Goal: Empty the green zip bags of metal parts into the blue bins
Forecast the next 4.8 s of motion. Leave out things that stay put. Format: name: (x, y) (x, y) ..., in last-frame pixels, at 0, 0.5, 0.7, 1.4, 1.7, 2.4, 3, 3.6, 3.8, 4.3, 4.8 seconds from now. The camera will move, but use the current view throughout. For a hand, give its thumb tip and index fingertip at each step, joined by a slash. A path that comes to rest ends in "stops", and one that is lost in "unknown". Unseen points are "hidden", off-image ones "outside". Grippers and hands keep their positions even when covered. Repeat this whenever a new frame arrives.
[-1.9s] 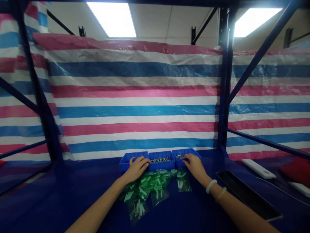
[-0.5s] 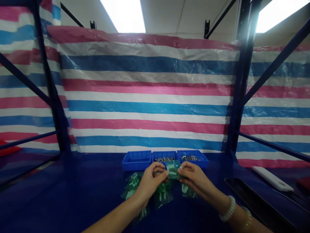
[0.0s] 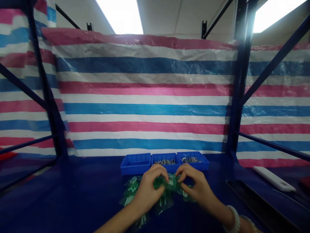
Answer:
green zip bag of parts: (172, 183) (147, 149) (144, 158) hidden hidden hidden hidden hidden hidden hidden hidden
green zip bag of parts: (187, 195) (187, 195) (187, 195) (187, 195) (189, 193) (177, 187) (176, 182) (142, 155) (145, 161) stops
left hand: (164, 183)/(167, 184) (147, 152)/(148, 151) (145, 153)/(144, 153) (143, 159)/(148, 160) (142, 160)/(148, 159) (171, 175)/(171, 181) (167, 188)/(172, 194) (141, 153)/(140, 150) (144, 154)/(142, 155) (145, 157)/(143, 155) (153, 164)/(154, 159)
right hand: (179, 183)/(180, 186) (182, 167)/(182, 169) (183, 166)/(182, 169) (189, 186)/(191, 183) (190, 192)/(190, 183) (176, 176)/(178, 174) (183, 182)/(182, 188) (178, 180)/(173, 171) (177, 180)/(172, 172) (176, 191)/(165, 191) (179, 188)/(164, 188)

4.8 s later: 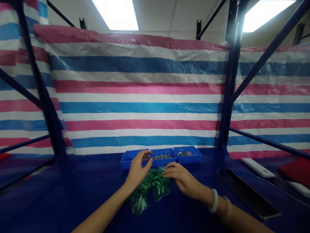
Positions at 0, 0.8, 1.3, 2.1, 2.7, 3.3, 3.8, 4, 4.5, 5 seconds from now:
green zip bag of parts: (162, 172) (168, 173) (140, 147) (143, 157) (143, 157) (143, 157) (143, 157) hidden hidden hidden
green zip bag of parts: hidden hidden hidden (175, 171) (168, 176) (172, 177) (141, 146) (141, 155) stops
left hand: (152, 158)/(152, 154) (159, 183)/(166, 188) (139, 148)/(137, 144) (141, 154)/(139, 152) (167, 171)/(164, 171) (163, 188)/(171, 189) (139, 145)/(139, 144) (140, 150)/(139, 149) (140, 150)/(141, 148) (164, 167)/(161, 165)
right hand: (175, 178)/(162, 179) (176, 176)/(172, 182) (179, 161)/(178, 155) (182, 172)/(176, 169) (170, 174)/(169, 172) (182, 179)/(177, 185) (177, 169)/(174, 169) (178, 164)/(175, 164) (171, 172)/(167, 170) (173, 168)/(175, 168)

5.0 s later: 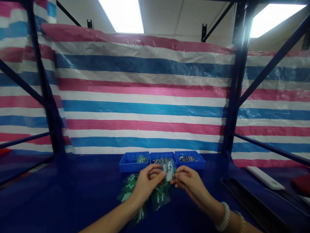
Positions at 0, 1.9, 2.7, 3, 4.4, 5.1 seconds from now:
green zip bag of parts: (169, 171) (143, 159) (143, 159) (143, 159) hidden hidden
green zip bag of parts: hidden (168, 177) (169, 176) (170, 177) (141, 159) (141, 159)
left hand: (164, 172)/(161, 168) (141, 155)/(140, 150) (168, 173)/(163, 171) (169, 176)/(166, 173) (141, 155)/(140, 149) (159, 168)/(160, 158)
right hand: (174, 173)/(176, 173) (177, 182)/(170, 173) (173, 179)/(174, 173) (172, 178)/(175, 178) (172, 191)/(161, 178) (177, 171)/(179, 171)

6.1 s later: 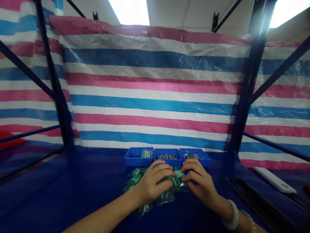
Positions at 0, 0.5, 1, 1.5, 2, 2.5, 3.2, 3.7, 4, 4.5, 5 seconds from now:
green zip bag of parts: (178, 179) (145, 151) stops
green zip bag of parts: hidden (168, 179) (170, 179) (175, 178) (171, 171) (174, 174) (176, 169) (132, 142) (133, 153) (134, 154) (136, 155)
green zip bag of parts: hidden hidden hidden hidden hidden hidden hidden (167, 176) (167, 176) (167, 176) (173, 169)
left hand: (169, 181)/(176, 184) (144, 150)/(142, 145) (145, 149)/(143, 148) (173, 170)/(171, 174) (170, 166)/(166, 167) (171, 171)/(167, 171) (170, 175)/(171, 173) (130, 141)/(130, 137) (131, 151)/(134, 148) (140, 149)/(144, 147) (170, 170)/(165, 161)
right hand: (185, 175)/(183, 182) (178, 178)/(172, 172) (179, 180)/(173, 179) (176, 171)/(175, 174) (177, 173)/(175, 171) (178, 169)/(173, 169) (181, 171)/(180, 170) (186, 162)/(184, 160) (184, 163)/(182, 162) (177, 181)/(169, 173) (179, 168)/(179, 171)

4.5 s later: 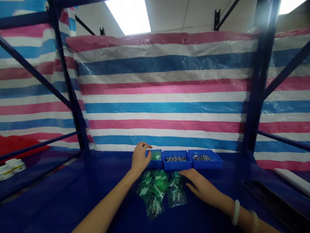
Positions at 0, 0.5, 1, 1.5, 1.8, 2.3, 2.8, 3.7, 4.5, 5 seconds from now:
green zip bag of parts: (177, 177) (183, 170) (188, 179) (164, 152) (144, 154) (144, 158) (144, 158) (144, 158) (144, 158) hidden
green zip bag of parts: hidden hidden hidden (175, 184) (175, 184) (175, 184) (186, 177) (184, 176) (141, 147) (144, 158)
left hand: (149, 151)/(153, 149) (180, 171)/(175, 163) (179, 177)/(181, 180) (157, 150)/(156, 147) (141, 150)/(143, 147) (142, 152)/(143, 150) (170, 167)/(169, 153) (182, 177)/(179, 173) (138, 146)/(139, 142) (143, 152)/(141, 151)
right hand: (188, 183)/(179, 175) (189, 169)/(189, 173) (192, 176)/(191, 178) (196, 169)/(192, 166) (192, 171)/(189, 171) (186, 189)/(176, 182) (192, 181)/(192, 183) (186, 179)/(187, 176) (189, 182)/(184, 183) (185, 206)/(175, 198)

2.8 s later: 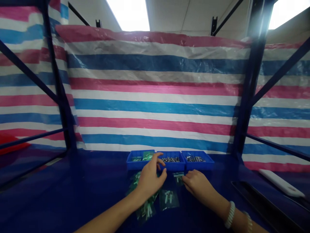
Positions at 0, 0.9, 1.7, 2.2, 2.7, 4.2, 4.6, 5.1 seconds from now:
green zip bag of parts: (179, 179) (177, 178) (134, 148) (137, 159) (138, 158) (138, 158) hidden hidden
green zip bag of parts: (169, 199) (169, 199) (169, 199) (168, 201) (177, 176) (171, 168) (138, 156) (137, 157)
left hand: (163, 169)/(163, 154) (175, 179)/(172, 175) (131, 146)/(132, 142) (135, 153)/(133, 151) (133, 155)/(133, 152) (164, 163)/(161, 159) (134, 151)/(134, 149) (154, 180)/(158, 171)
right hand: (185, 182)/(184, 184) (178, 181)/(180, 178) (182, 184)/(177, 185) (176, 209)/(166, 201) (181, 175)/(180, 176) (184, 179)/(180, 168) (183, 187)/(175, 181) (189, 197)/(173, 190)

